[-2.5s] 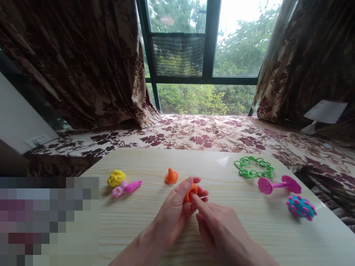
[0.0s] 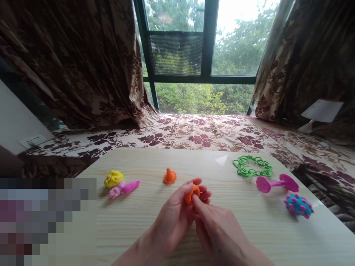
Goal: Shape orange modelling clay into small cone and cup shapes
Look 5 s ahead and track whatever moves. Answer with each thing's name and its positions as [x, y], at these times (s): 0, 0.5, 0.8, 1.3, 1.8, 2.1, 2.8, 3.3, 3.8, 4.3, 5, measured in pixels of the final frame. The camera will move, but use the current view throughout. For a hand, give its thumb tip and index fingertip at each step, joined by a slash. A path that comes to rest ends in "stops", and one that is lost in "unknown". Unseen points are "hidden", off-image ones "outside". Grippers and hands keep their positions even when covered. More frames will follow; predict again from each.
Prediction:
left hand: [193, 188]/[200, 182] [194, 188]/[202, 185] [194, 186]/[200, 176] [192, 186]/[200, 183] [192, 185]/[201, 182] [193, 186]/[199, 176] [189, 183]/[193, 187] [190, 183]/[197, 174] [191, 184]/[199, 184] [193, 186]/[202, 184] [190, 186]/[198, 178]
right hand: [199, 222]/[189, 201] [196, 230]/[186, 206] [201, 214]/[194, 215] [199, 229]/[187, 205] [198, 223]/[190, 214] [197, 223]/[189, 202] [199, 238]/[185, 200] [200, 212]/[188, 199] [201, 226]/[188, 203] [200, 226]/[191, 214] [205, 215]/[192, 199]

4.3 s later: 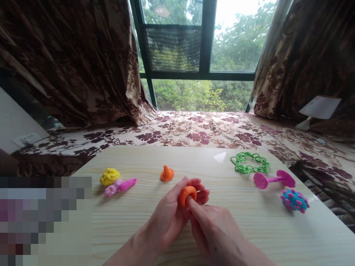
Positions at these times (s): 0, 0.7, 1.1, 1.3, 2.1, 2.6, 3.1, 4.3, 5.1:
right hand: [196, 222]/[187, 211] [201, 212]/[189, 196] [196, 223]/[185, 205] [196, 225]/[184, 204] [197, 221]/[184, 200] [194, 223]/[182, 205] [194, 216]/[184, 201] [194, 212]/[186, 207] [194, 226]/[185, 216]

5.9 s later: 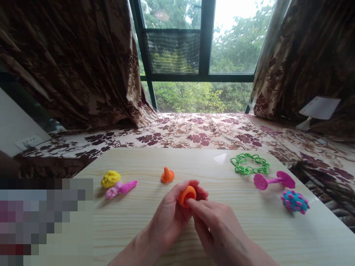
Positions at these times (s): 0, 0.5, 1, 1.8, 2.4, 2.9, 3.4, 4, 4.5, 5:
orange clay cup: [187, 196] [189, 200] [188, 196] [191, 191] [187, 200] [193, 191] [188, 194] [190, 188] [187, 197] [188, 197]
left hand: [188, 185]/[197, 184] [191, 188]/[199, 186] [189, 185]/[196, 179] [184, 180]/[193, 175] [190, 187]/[195, 188] [190, 186]/[198, 179] [186, 184]/[194, 181] [185, 181]/[192, 174] [188, 185]/[194, 184] [189, 184]/[196, 183]
right hand: [196, 218]/[188, 214] [197, 223]/[190, 218] [197, 217]/[188, 212] [195, 213]/[187, 218] [197, 229]/[185, 208] [198, 215]/[194, 217] [189, 237]/[185, 196] [192, 219]/[184, 192] [193, 226]/[184, 205] [194, 222]/[186, 215]

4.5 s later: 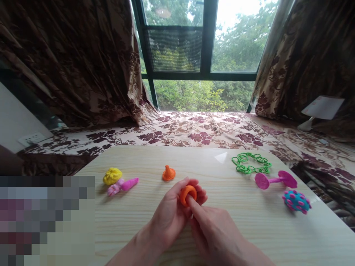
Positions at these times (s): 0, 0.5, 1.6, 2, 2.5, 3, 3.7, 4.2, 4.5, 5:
orange clay cup: [188, 195] [190, 195] [185, 197] [190, 190] [188, 195] [196, 184] [168, 160] [163, 160] [165, 162] [169, 166]
left hand: [189, 182]/[196, 182] [191, 182]/[197, 181] [186, 180]/[191, 187] [188, 181]/[195, 174] [188, 182]/[195, 184] [185, 178]/[197, 174] [162, 158]/[171, 151] [165, 164]/[163, 152] [166, 167]/[164, 155] [170, 171]/[168, 159]
right hand: [195, 224]/[185, 203] [195, 220]/[187, 212] [195, 230]/[182, 206] [192, 214]/[183, 210] [198, 226]/[185, 203] [201, 207]/[193, 211] [210, 191]/[202, 183] [208, 199]/[195, 195] stops

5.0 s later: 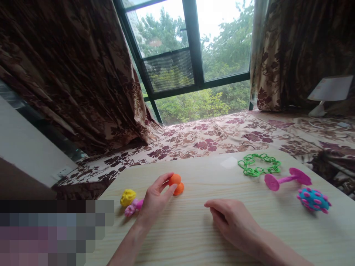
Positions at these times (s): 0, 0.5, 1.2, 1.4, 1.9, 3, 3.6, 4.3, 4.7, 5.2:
orange clay cup: [175, 180] [177, 184] [176, 182] [174, 180] [174, 181] [176, 180] [156, 171] [194, 190] [198, 198] [196, 203]
left hand: [176, 185]/[173, 173] [173, 182]/[172, 174] [174, 184]/[173, 175] [173, 181]/[171, 174] [172, 181]/[171, 175] [178, 184]/[175, 173] [157, 174]/[158, 167] [191, 185]/[197, 183] [197, 192]/[204, 189] [196, 193]/[203, 191]
right hand: [217, 211]/[204, 208] [218, 212]/[205, 210] [218, 211]/[205, 210] [218, 211]/[205, 209] [217, 212]/[206, 209] [204, 208]/[192, 200] [184, 206]/[176, 197] [213, 208]/[200, 201] [206, 213]/[201, 216] [203, 217]/[201, 222]

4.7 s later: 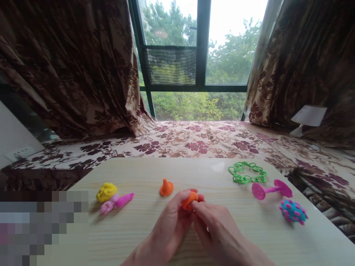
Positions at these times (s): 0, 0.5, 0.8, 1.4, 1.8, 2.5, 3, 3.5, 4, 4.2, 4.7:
orange clay cup: [190, 201] [187, 206] [185, 206] [187, 206] [186, 208] [200, 205] [199, 205] [200, 207] [202, 204] [201, 208] [199, 209]
left hand: [190, 194]/[197, 192] [189, 195]/[196, 194] [184, 189]/[188, 194] [188, 192]/[194, 189] [186, 190]/[189, 199] [198, 197]/[208, 199] [205, 212]/[209, 207] [203, 213]/[207, 211] [204, 208]/[206, 201] [197, 198]/[208, 204] [198, 199]/[211, 207]
right hand: [196, 217]/[191, 220] [193, 222]/[190, 227] [193, 237]/[182, 215] [193, 225]/[189, 231] [192, 238]/[183, 223] [208, 204]/[202, 194] [206, 204]/[203, 208] [205, 207]/[204, 211] [208, 205]/[203, 203] [207, 206]/[201, 202] [207, 208]/[198, 201]

